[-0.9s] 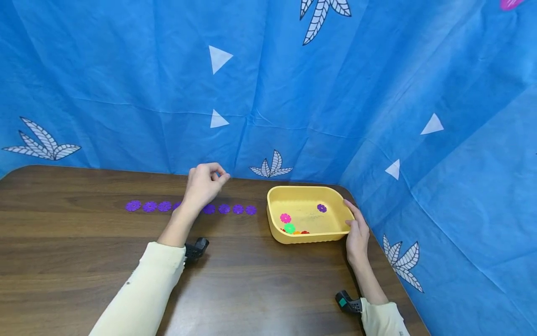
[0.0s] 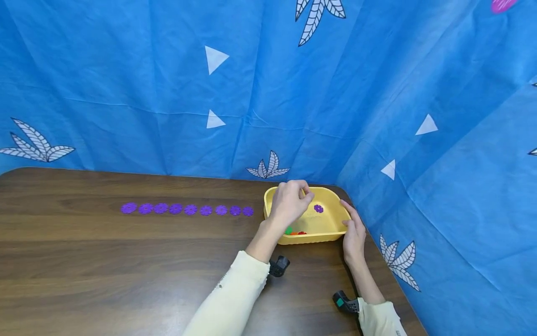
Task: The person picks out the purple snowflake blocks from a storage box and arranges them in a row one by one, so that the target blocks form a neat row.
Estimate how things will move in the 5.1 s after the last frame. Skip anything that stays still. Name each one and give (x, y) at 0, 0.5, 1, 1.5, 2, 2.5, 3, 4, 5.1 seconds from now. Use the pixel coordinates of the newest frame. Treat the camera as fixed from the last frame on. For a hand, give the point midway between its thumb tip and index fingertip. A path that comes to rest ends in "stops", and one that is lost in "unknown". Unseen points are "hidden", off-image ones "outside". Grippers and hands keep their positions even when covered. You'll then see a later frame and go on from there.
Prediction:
purple snowflake block: (319, 208) hidden hidden hidden hidden hidden hidden (289, 188) (203, 176)
left hand: (313, 196) (351, 213) (329, 215) (325, 221) (320, 221) (314, 219) (314, 218) (290, 188) (200, 171)

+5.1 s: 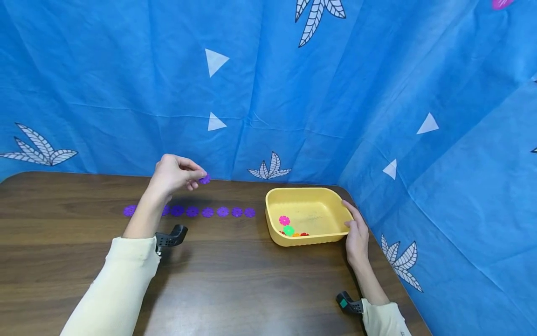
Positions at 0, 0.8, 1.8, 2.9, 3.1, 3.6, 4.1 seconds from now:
purple snowflake block: (205, 178) (128, 193) (116, 209) stops
left hand: (201, 174) (121, 189) (109, 208) (102, 200) stops

